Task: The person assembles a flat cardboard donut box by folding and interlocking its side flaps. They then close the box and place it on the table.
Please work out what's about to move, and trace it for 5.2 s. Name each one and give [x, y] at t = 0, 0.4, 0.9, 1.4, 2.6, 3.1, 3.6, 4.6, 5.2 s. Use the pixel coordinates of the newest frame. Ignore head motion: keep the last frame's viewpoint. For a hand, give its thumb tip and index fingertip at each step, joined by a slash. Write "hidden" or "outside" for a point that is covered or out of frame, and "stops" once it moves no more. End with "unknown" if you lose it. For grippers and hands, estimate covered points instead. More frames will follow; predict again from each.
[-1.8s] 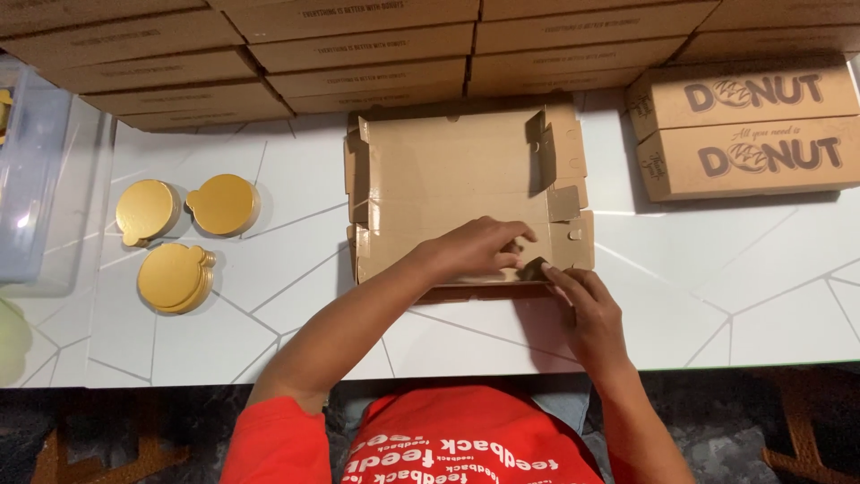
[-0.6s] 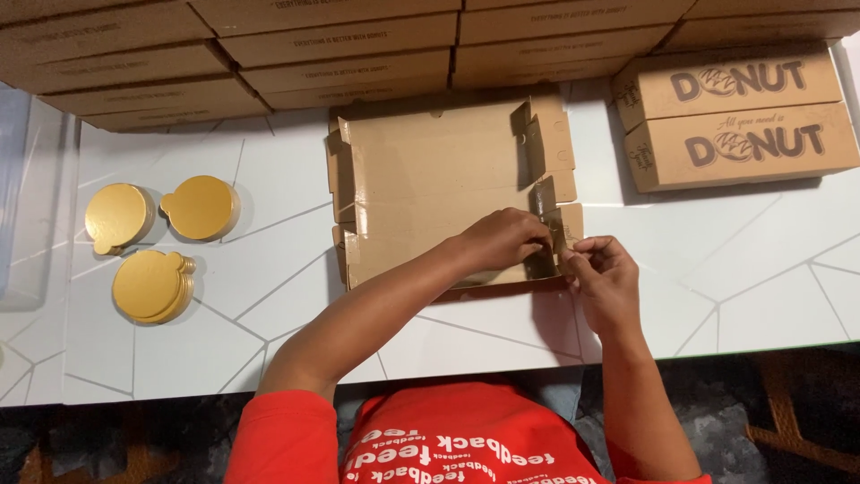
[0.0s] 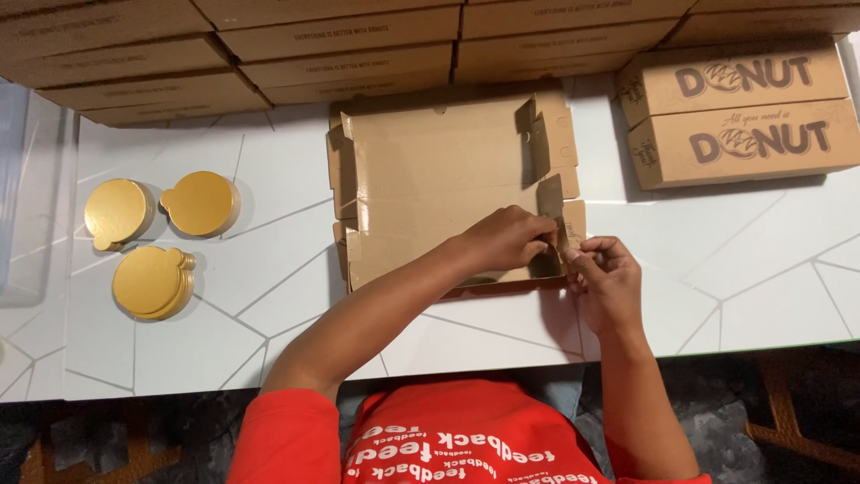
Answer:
brown cardboard donut box: [449, 195] [447, 194] [449, 196] [453, 197] [455, 196] [456, 194] [467, 242] stops
left hand: [542, 247]/[549, 246] [551, 238]/[545, 240] [400, 310]/[373, 257] [383, 294]/[381, 261] [378, 174]/[354, 162] [344, 206]/[356, 193] [356, 254]/[360, 223] [359, 243]/[342, 211] [358, 254]/[339, 219]
right hand: [571, 253]/[583, 248] [552, 270]/[561, 259] [538, 286]/[544, 254] [543, 278]/[546, 256] [429, 302]/[418, 275] [422, 293]/[422, 277] [417, 291]/[436, 288] [375, 243]/[379, 234] [372, 247]/[386, 240]

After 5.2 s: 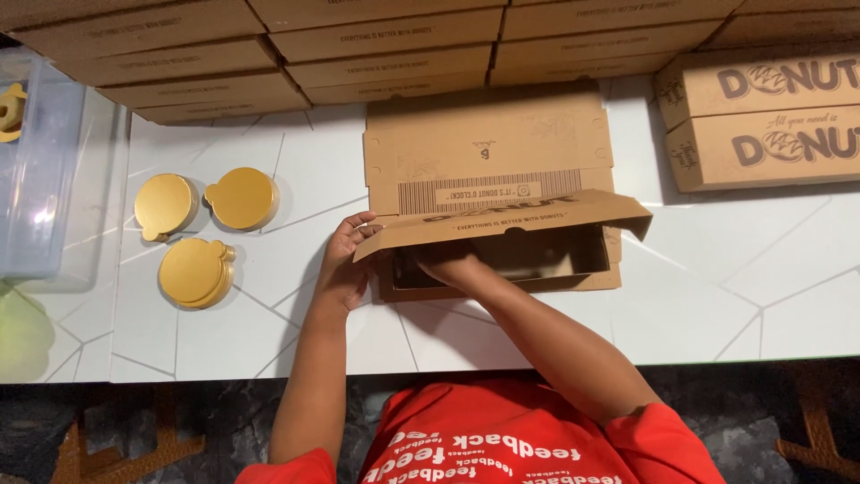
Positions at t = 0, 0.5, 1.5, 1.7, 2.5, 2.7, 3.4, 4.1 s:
brown cardboard donut box: [497, 239] [500, 227] [494, 242] [494, 246] [494, 240] [490, 241] [491, 197] [492, 198]
left hand: [390, 250]/[372, 216] [397, 234]/[380, 226] [397, 261]/[393, 218] [395, 264]/[386, 211] [509, 288]/[495, 284] [547, 276]/[540, 264] [558, 283]/[590, 207] [568, 265]/[566, 228]
right hand: [402, 245]/[415, 238] [398, 245]/[410, 248] [493, 277]/[505, 274] [533, 268]/[540, 269] [581, 283]/[584, 286] [604, 261]/[637, 217] [607, 151]/[603, 190] [607, 172]/[615, 192]

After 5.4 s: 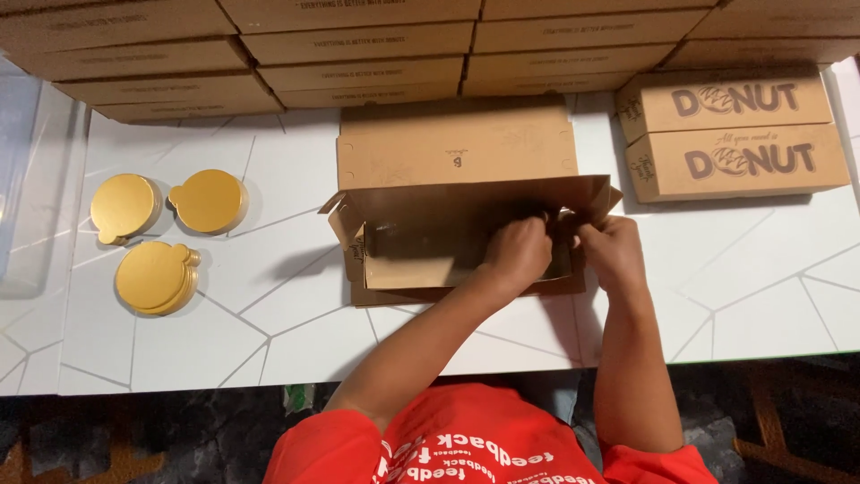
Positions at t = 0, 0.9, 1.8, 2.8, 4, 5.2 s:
brown cardboard donut box: [468, 231] [465, 231] [467, 231] [472, 236] [475, 239] [469, 260]
left hand: [545, 236]/[535, 244] [547, 245]/[542, 237] [551, 237]/[547, 243] [382, 240]/[360, 263] [355, 250]/[366, 209] [418, 304]/[437, 246]
right hand: [584, 232]/[575, 239] [573, 240]/[568, 232] [568, 235]/[559, 234] [570, 244]/[568, 250] [598, 238]/[585, 224] [511, 297]/[516, 242]

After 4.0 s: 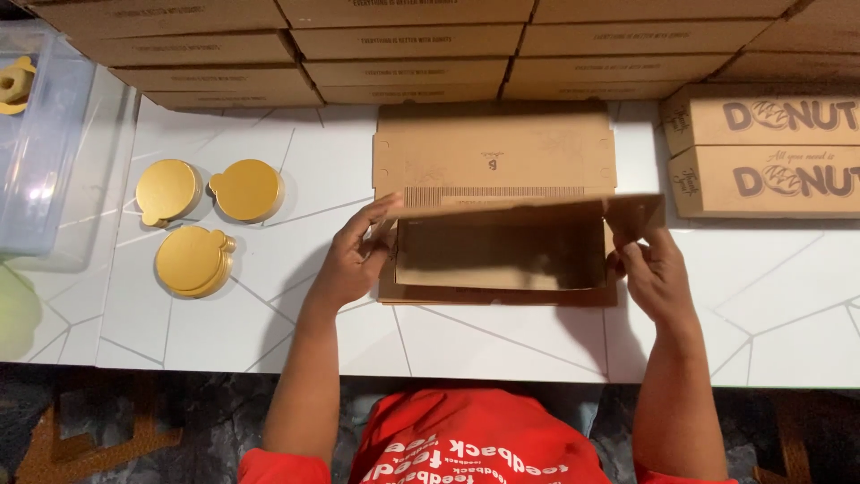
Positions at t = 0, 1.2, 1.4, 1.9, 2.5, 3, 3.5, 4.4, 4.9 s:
brown cardboard donut box: [505, 242] [497, 263] [497, 260] [494, 260] [497, 260] [494, 259] [495, 261] [503, 227] [512, 243]
left hand: [385, 246]/[399, 206] [443, 304]/[465, 247] [445, 306]/[468, 247] [431, 305]/[452, 259] [426, 307]/[437, 262] [419, 310]/[436, 266] [412, 321]/[431, 252] [392, 207]/[402, 207] [429, 251]/[399, 199]
right hand: [632, 249]/[619, 235] [537, 303]/[546, 248] [500, 304]/[498, 251] [546, 297]/[536, 256] [583, 293]/[572, 272] [577, 299]/[570, 260] [578, 295]/[583, 257] [600, 235]/[603, 213] [592, 246]/[670, 219]

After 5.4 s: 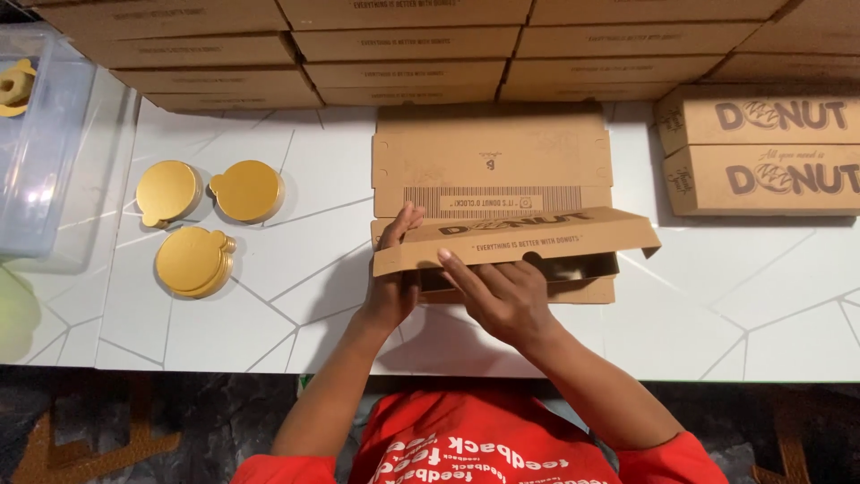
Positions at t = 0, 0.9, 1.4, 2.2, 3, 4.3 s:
brown cardboard donut box: [513, 249] [539, 255] [550, 255] [555, 251] stops
left hand: [418, 253]/[407, 206] [432, 284]/[429, 230] [448, 287]/[444, 241] [430, 281]/[436, 262] [438, 272]/[441, 265] [436, 271]/[443, 263]
right hand: [464, 279]/[442, 260] [436, 298]/[422, 290] [444, 307]/[452, 298] [453, 297]/[450, 299] [465, 284]/[460, 290] [458, 288]/[456, 286]

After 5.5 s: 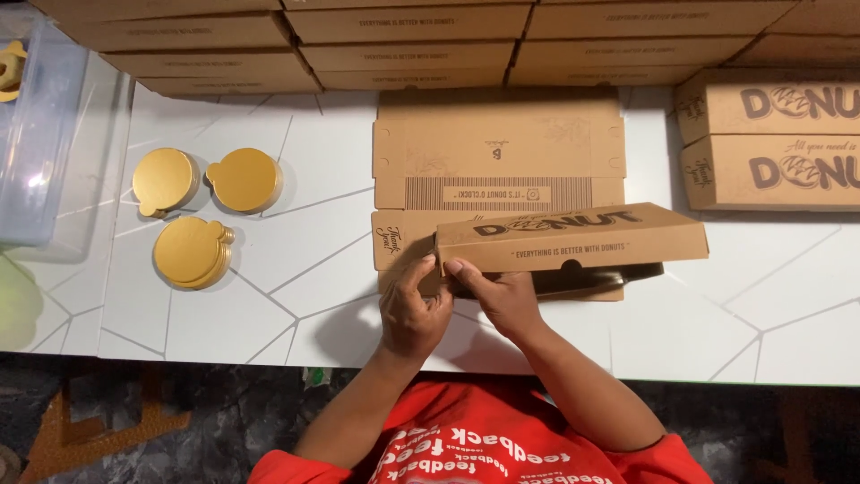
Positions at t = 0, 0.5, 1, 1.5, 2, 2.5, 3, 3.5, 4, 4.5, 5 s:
brown cardboard donut box: [564, 246] [537, 249] [514, 252] [509, 236] [503, 238] [501, 236] [498, 233] [498, 226] [497, 227] [494, 235] [499, 193]
left hand: [441, 266]/[429, 258] [411, 245]/[424, 234] [407, 257]/[386, 200] [413, 209]/[423, 176] [413, 226]/[394, 251] [644, 263]/[608, 246] [624, 253]/[616, 260] [624, 251]/[609, 263] [626, 263]/[611, 269] [608, 249]/[585, 272] [583, 255]/[569, 271]
right hand: [449, 261]/[450, 252] [518, 245]/[510, 251] [624, 270]/[674, 240] [629, 231]/[615, 235] [649, 226]/[633, 230] [648, 244]/[647, 232] [643, 244]/[637, 237] [636, 245]/[632, 246] [633, 250]/[630, 248] [624, 265]/[629, 260] [604, 268]/[630, 253]

